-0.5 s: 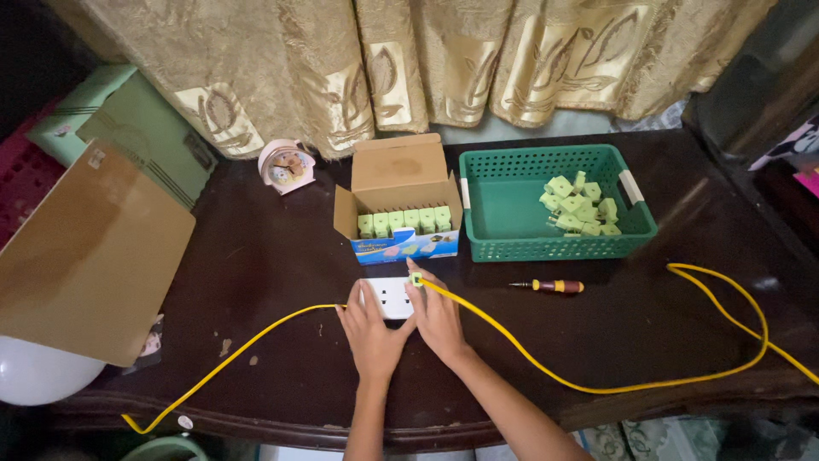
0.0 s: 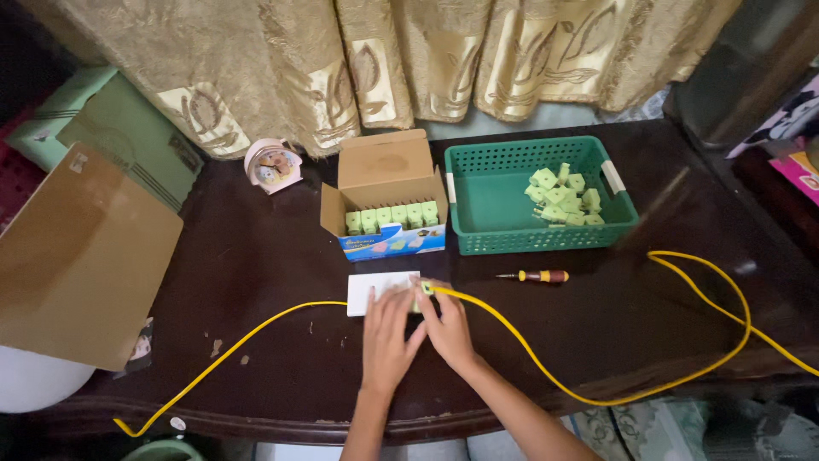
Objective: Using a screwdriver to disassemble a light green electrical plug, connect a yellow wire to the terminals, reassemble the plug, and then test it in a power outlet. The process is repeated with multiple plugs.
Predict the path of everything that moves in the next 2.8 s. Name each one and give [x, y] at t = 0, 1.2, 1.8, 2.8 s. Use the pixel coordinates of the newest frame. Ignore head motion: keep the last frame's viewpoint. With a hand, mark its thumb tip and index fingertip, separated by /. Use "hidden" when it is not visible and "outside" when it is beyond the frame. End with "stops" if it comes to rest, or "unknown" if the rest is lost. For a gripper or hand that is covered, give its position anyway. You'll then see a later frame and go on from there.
light green electrical plug: [425, 288] [482, 307] [483, 304] [486, 299]
yellow wire: [704, 371] [736, 291] [728, 297] [728, 297]
red and yellow screwdriver: [536, 275] [536, 275] [537, 270] [496, 276]
left hand: [426, 318]/[414, 293] [485, 319]/[478, 298] [486, 315]/[479, 296] [488, 310]/[483, 292]
right hand: [423, 293]/[416, 280] [632, 277]/[651, 289] [540, 277]/[548, 263] [498, 272]/[494, 255]

